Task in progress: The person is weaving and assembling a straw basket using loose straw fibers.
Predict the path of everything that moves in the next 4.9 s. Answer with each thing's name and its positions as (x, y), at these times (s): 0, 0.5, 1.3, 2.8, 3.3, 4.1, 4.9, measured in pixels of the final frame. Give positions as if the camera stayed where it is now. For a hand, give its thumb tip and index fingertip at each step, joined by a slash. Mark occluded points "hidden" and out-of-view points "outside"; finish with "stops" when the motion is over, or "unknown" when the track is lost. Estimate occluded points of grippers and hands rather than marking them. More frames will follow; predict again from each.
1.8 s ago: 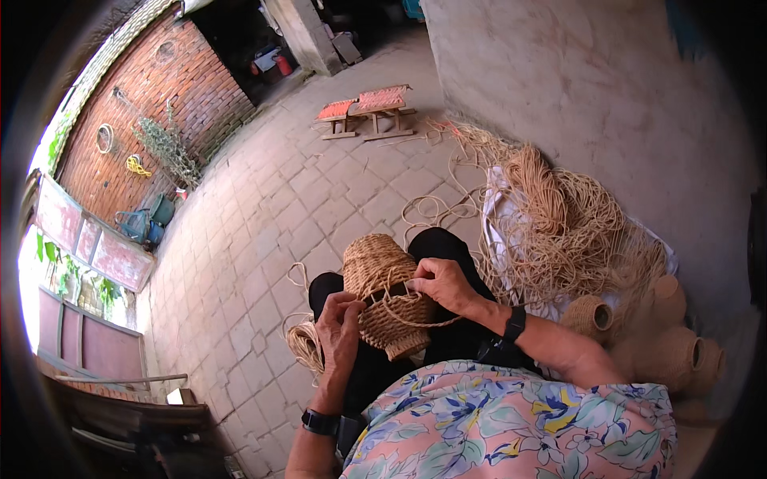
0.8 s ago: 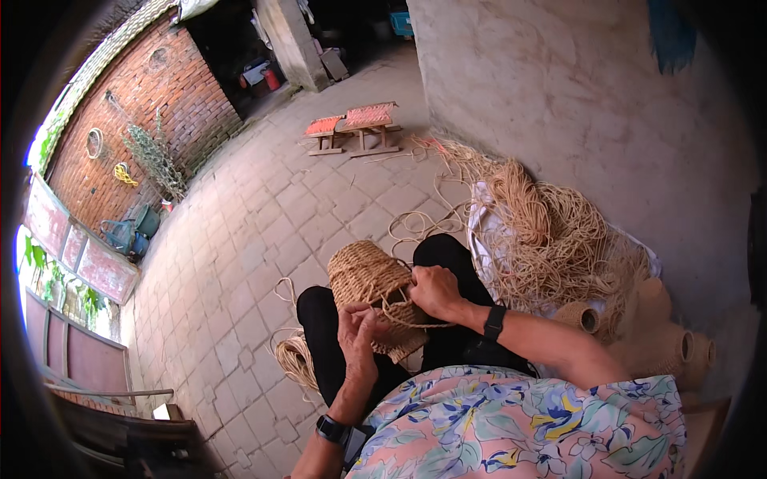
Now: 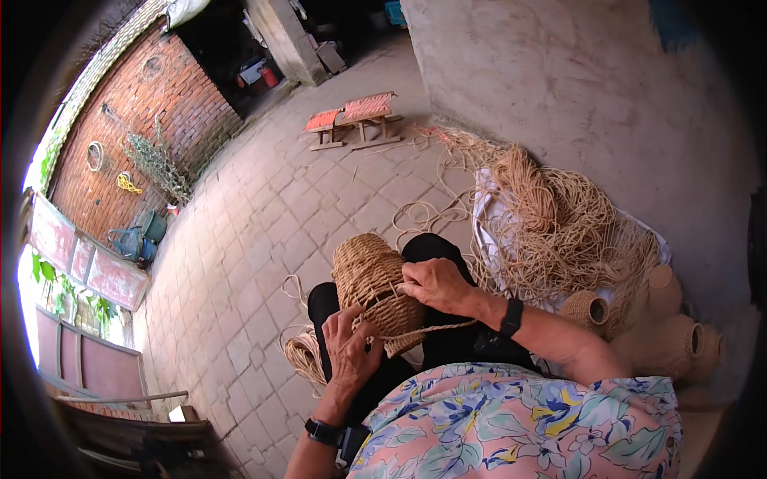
twisted straw weaving cord: (419, 331) (426, 278) (450, 275) (398, 294) (437, 268) (419, 286) (414, 285)
left hand: (374, 337)/(373, 326) (196, 404)/(201, 409) (347, 329)/(341, 322) (370, 307)/(367, 296) (373, 320)/(372, 308) (380, 322)/(378, 312) (388, 308)/(385, 304)
right hand: (410, 284)/(417, 283) (489, 239)/(496, 230) (543, 242)/(544, 240) (419, 289)/(418, 284) (520, 181)/(519, 181) (421, 277)/(421, 281) (423, 271)/(421, 279)

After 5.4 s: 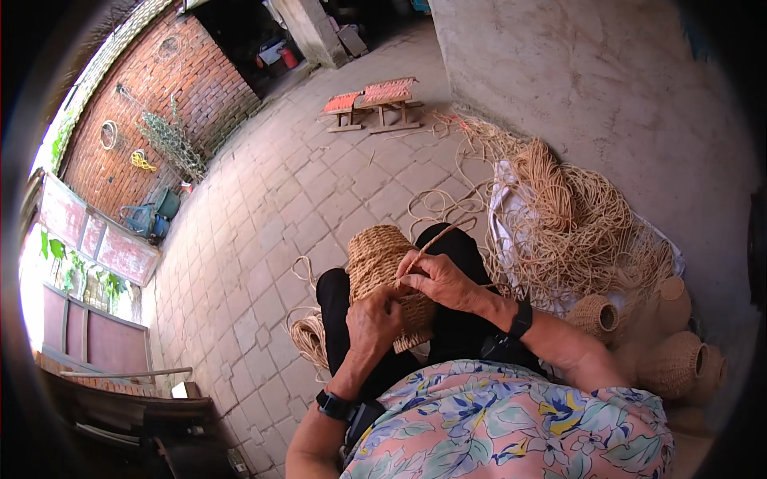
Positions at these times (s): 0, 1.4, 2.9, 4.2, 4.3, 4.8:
woven straw basket: (388, 278) (387, 270) (387, 277) (369, 269) stops
twisted straw weaving cord: (421, 253) (424, 294) (427, 297) (434, 255) (447, 260) (444, 288)
left hand: (394, 302)/(395, 296) (389, 306)/(389, 287) (390, 307)/(397, 304) (385, 314)/(387, 304) (386, 316)/(387, 307) (388, 321)/(387, 314)
right hand: (403, 281)/(401, 278) (403, 303)/(406, 298) (421, 281)/(424, 279) (458, 238)/(459, 243) (490, 228)/(489, 234) (423, 261)/(427, 261)

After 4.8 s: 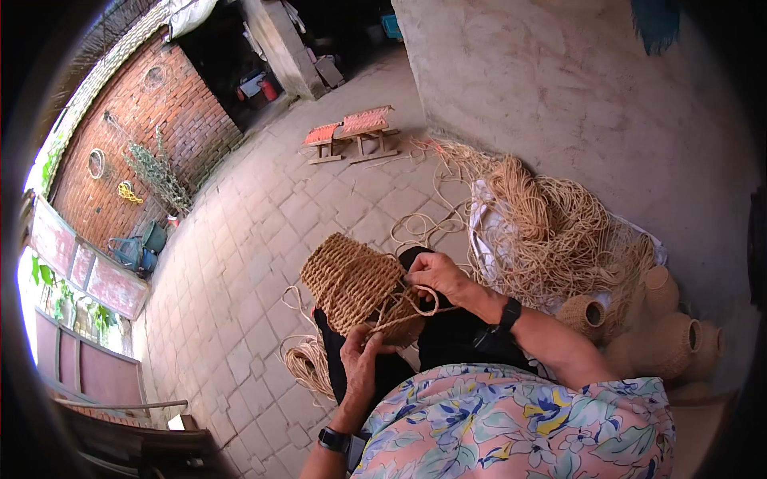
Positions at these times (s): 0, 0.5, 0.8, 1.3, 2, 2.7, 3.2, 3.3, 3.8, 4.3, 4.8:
woven straw basket: (360, 291) (360, 290) (364, 290) (362, 292) (373, 295) (372, 286) (372, 288) (371, 288) (374, 286) (368, 293) (374, 300)
twisted straw weaving cord: (429, 301) (413, 301) (436, 276) (420, 282) (411, 299) (432, 290) (424, 283) (423, 283) (427, 300) (402, 304) (416, 294)
left hand: (380, 335)/(378, 329) (368, 334)/(370, 330) (354, 334)/(359, 332) (350, 338)/(356, 338) (339, 329)/(347, 329) (386, 309)/(393, 295) (397, 321)/(394, 308) (395, 323)/(392, 309) (403, 325)/(398, 309) (364, 318)/(364, 313) (351, 327)/(350, 324)
right hand: (408, 277)/(412, 277) (405, 282)/(408, 284) (463, 256)/(462, 260) (413, 281)/(417, 282) (415, 286)/(419, 294) (457, 280)/(457, 286) (422, 292)/(422, 296) (423, 291)/(422, 296) (423, 293)/(427, 293) (413, 288)/(418, 293) (425, 286)/(428, 293)

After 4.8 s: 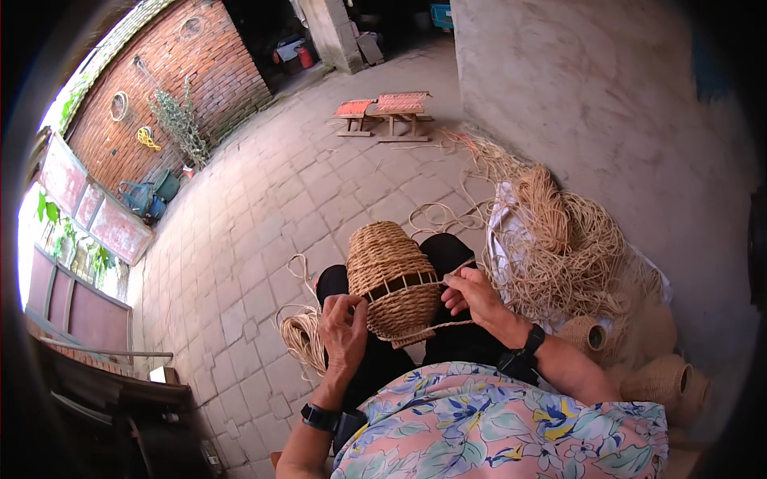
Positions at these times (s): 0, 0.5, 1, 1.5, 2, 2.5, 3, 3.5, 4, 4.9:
woven straw basket: (393, 283) (392, 279) (392, 279) (401, 278) (396, 278) (394, 281) (398, 286) (398, 276) (381, 284) (406, 295)
twisted straw weaving cord: (436, 284) (431, 279) (423, 286) (437, 282) (435, 291) (425, 295) (418, 299) (437, 288) (449, 350) (457, 290)
left hand: (365, 306)/(363, 303) (400, 296)/(400, 291) (395, 299)/(398, 298) (398, 293)/(396, 285) (409, 303)/(408, 294) (400, 312)/(399, 307) (368, 303)/(368, 303) (415, 304)/(411, 296) (333, 294)/(340, 293) (371, 285)/(367, 278)
right hand: (446, 277)/(447, 285) (429, 275)/(433, 285) (423, 281)/(429, 287) (445, 277)/(445, 283) (440, 282)/(440, 288) (430, 291)/(437, 292) (424, 294)/(428, 300) (450, 272)/(448, 279) (479, 348)/(474, 351) (478, 307)/(465, 312)

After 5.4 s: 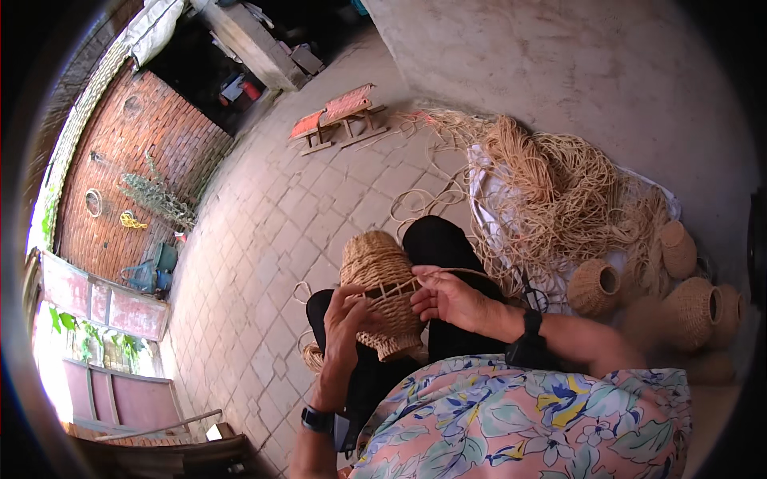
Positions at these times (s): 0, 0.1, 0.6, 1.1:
twisted straw weaving cord: (429, 271) (415, 276) (420, 277) (415, 269)
left hand: (364, 303)/(365, 292) (355, 316)/(353, 306) (381, 311)/(379, 308) (385, 308)/(382, 304)
right hand: (425, 278)/(414, 280) (417, 275)/(402, 278) (418, 279)/(419, 283) (399, 299)/(397, 294)

